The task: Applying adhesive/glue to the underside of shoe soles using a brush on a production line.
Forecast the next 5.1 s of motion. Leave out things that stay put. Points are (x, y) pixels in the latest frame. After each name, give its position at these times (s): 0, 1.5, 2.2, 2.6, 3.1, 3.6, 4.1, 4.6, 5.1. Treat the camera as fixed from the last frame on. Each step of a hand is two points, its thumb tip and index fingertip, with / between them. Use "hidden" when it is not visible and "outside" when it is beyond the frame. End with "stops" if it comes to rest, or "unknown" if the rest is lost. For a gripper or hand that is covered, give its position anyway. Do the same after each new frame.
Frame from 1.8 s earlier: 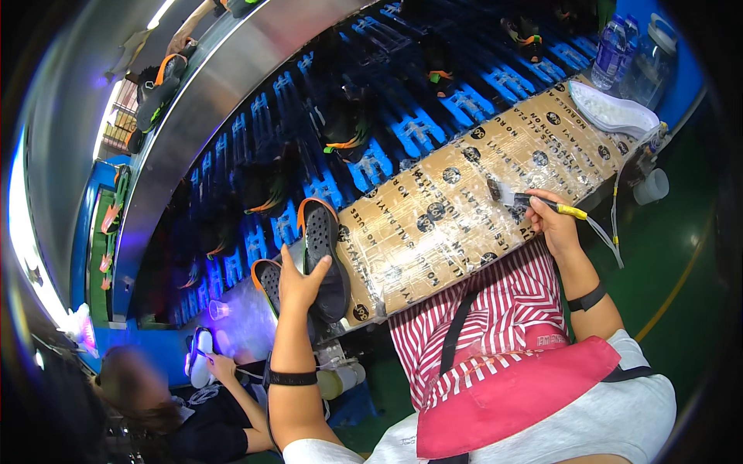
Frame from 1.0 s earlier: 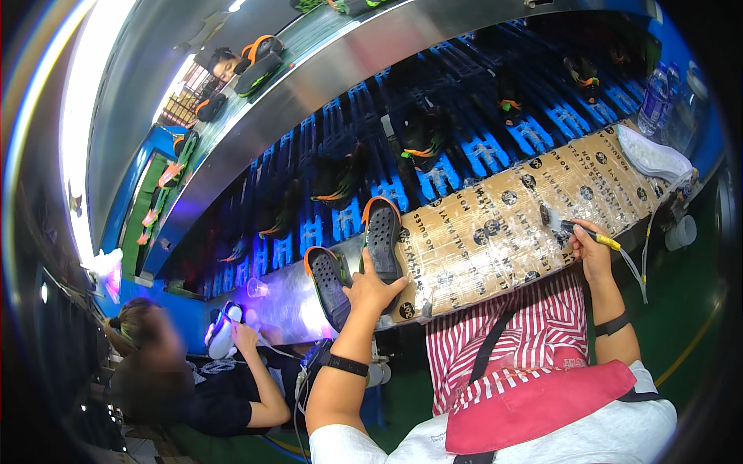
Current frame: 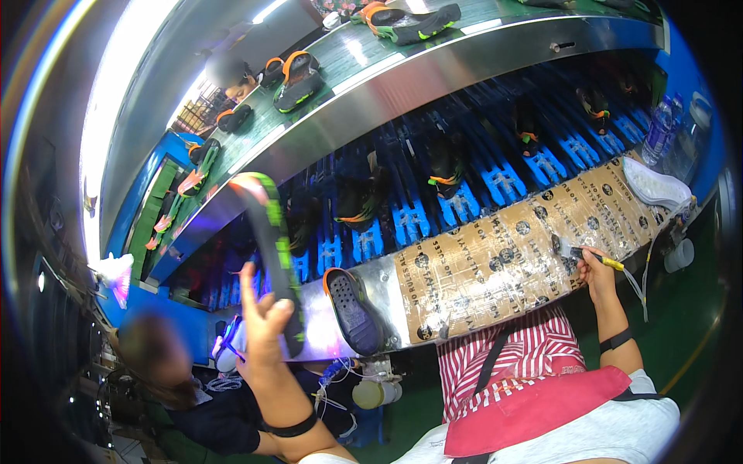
glue brush with yellow and black handle: (586, 255) (590, 256) (589, 261) (591, 264) (575, 248) (488, 236) (462, 274) (478, 297) (437, 254)
black sole with orange heel rim: (273, 255) (221, 149) (230, 136) stops
black shoe upper with white bottom: (354, 197) (354, 197) (354, 197) (373, 190) (402, 216) (444, 257) (424, 269) (411, 275) (414, 287)
left hand: (287, 304)/(250, 265) (212, 170)/(182, 182) (361, 197)/(343, 184) (370, 205)/(346, 190) (364, 241)/(380, 232) (411, 281)/(431, 259) (396, 300)/(419, 282) (389, 306)/(410, 290) (390, 315)/(411, 295)
right hand: (585, 250)/(582, 246) (595, 252)/(590, 249) (594, 260)/(590, 257) (593, 262)/(587, 257) (584, 243)/(571, 243) (494, 229)/(475, 230) (460, 282)/(453, 262) (471, 301)/(463, 289) (429, 263)/(425, 243)

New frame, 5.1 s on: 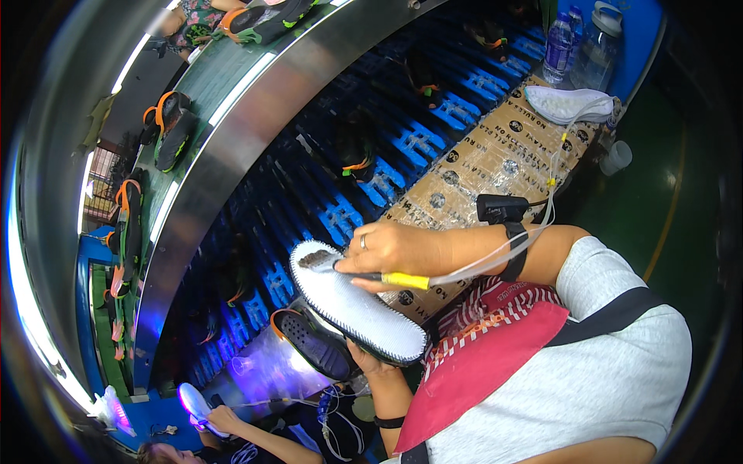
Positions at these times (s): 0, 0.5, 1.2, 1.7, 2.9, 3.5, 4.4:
glue brush with yellow and black handle: (362, 274) (373, 285) (377, 293) (380, 259) (352, 292) (376, 282) (382, 322)
black shoe upper with white bottom: (355, 306) (361, 307) (366, 306) (337, 315) hidden (315, 321) (323, 317)
left hand: (347, 332)/(358, 304) (349, 337)/(359, 312) (351, 334)/(362, 312) (328, 343)/(337, 319) unknown
right hand: (358, 285)/(346, 268) (372, 296)/(360, 283) (381, 305)/(367, 291) (370, 273)/(355, 266) (342, 295)/(342, 293) (373, 273)/(363, 280) (377, 317)/(368, 320)

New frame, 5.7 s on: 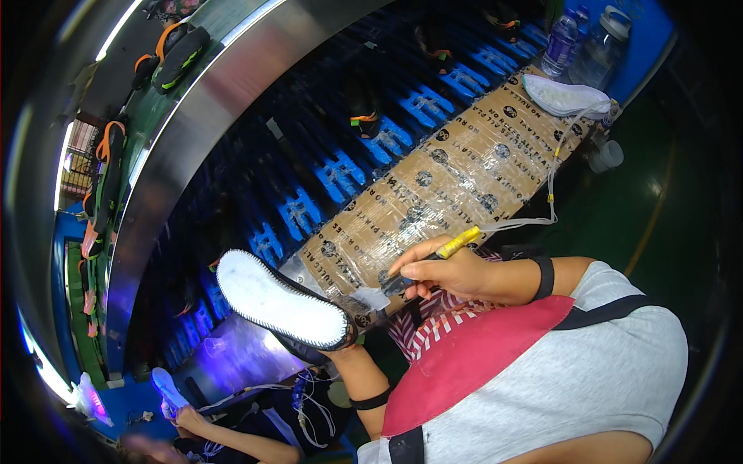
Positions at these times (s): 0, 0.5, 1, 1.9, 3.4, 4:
glue brush with yellow and black handle: (412, 274) (403, 284) (397, 306) (410, 317) (419, 305) (469, 216)
black shoe upper with white bottom: (282, 302) (304, 289) (303, 289) (302, 276) (300, 270) (284, 180)
left hand: (270, 303)/(271, 273) (298, 326)/(308, 293) (297, 323)/(308, 294) (287, 314)/(296, 293) (292, 305)/(303, 281) (276, 166)/(250, 172)
right hand: (406, 267)/(393, 268) (414, 296)/(385, 298) (411, 313)/(388, 309) (420, 322)/(403, 319) (418, 315)/(405, 300) (467, 220)/(457, 208)

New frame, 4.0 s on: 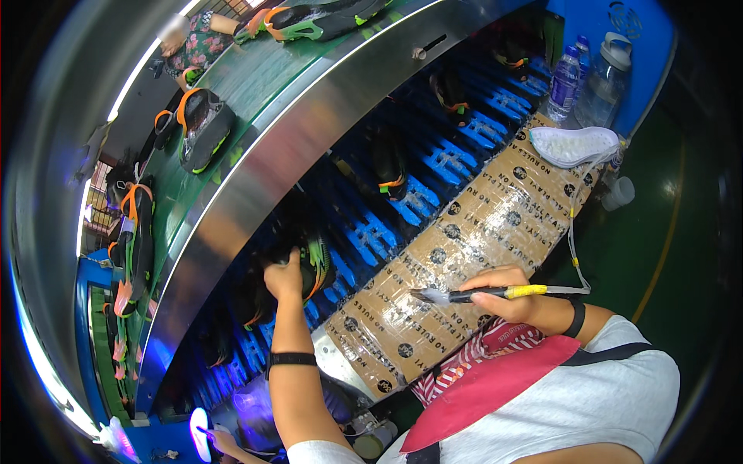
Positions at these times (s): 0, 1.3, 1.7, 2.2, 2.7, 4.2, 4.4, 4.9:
glue brush with yellow and black handle: (476, 295) (445, 312) (435, 296) (399, 287) (386, 289) (447, 323) (446, 312) (425, 308)
black sole with orange heel rim: (334, 400) (334, 400) (334, 400) (334, 400) (334, 400) (310, 394) (277, 399) (124, 364)
black shoe upper with white bottom: (305, 258) (242, 305) stops
black sole with salmon heel and green side: (125, 278) (125, 278) (129, 268) (121, 304) (120, 327) (118, 346) stops
left hand: (298, 247)/(273, 252) (150, 337)/(128, 345) (136, 285)/(106, 302) (128, 327)/(117, 323) (126, 335)/(108, 348) (335, 396)/(298, 398) (287, 414)/(270, 405) (136, 373)/(118, 365)
right hand: (474, 299)/(464, 289) (446, 316)/(437, 307) (438, 301)/(430, 290) (401, 289)/(394, 279) (386, 293)/(380, 283) (449, 327)/(439, 316) (447, 317)/(438, 307) (425, 314)/(417, 305)

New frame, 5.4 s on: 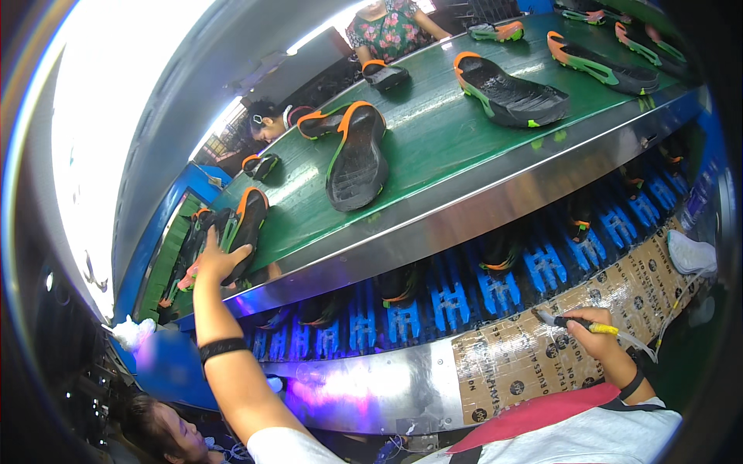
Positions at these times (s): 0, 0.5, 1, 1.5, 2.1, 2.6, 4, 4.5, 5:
glue brush with yellow and black handle: (569, 335) (560, 323) (557, 323) (558, 320) (572, 348) (572, 363) (496, 432) (502, 418) (493, 434)
black sole with orange heel rim: (244, 234) (243, 213) (249, 213) stops
black sole with salmon heel and green side: (215, 235) (215, 235) (217, 237) (198, 246) (433, 367) (462, 393) (471, 393) (467, 394) (452, 378)
left hand: (248, 255)/(212, 230) (247, 234)/(207, 231) (212, 263)/(197, 253) (189, 280)/(186, 276) (432, 414)/(429, 423) (451, 417)/(454, 406) (464, 409)/(490, 390) (455, 409)/(489, 394) (442, 402)/(479, 385)

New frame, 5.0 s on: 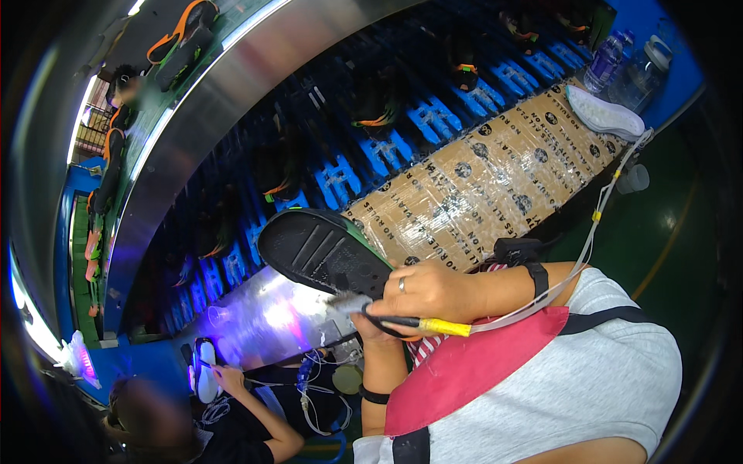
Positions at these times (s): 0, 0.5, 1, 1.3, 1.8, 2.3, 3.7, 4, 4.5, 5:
glue brush with yellow and black handle: (397, 318) (405, 314) (405, 309) (408, 318) (413, 341) (412, 327) (429, 271) (430, 258) (392, 261) (366, 260)
black sole with salmon heel and green side: (333, 262) (311, 271) (297, 283) (283, 289) (299, 275) (358, 260) (315, 298) (364, 298) (368, 282) (375, 283)
left hand: (339, 294)/(374, 266) (318, 297)/(343, 258) (304, 309)/(321, 269) (294, 322)/(314, 273) (297, 316)/(319, 270) (330, 294)/(353, 275) (288, 328)/(295, 287) (337, 322)/(365, 288) (345, 323)/(376, 278) (357, 321)/(393, 276)
right hand: (394, 323)/(378, 313) (400, 330)/(384, 317) (401, 327)/(384, 315) (407, 343)/(386, 332) (408, 347)/(390, 343) (411, 332)/(389, 335) (424, 290)/(407, 273) (427, 270)/(414, 254) (377, 272)/(369, 249) (361, 266)/(355, 247)

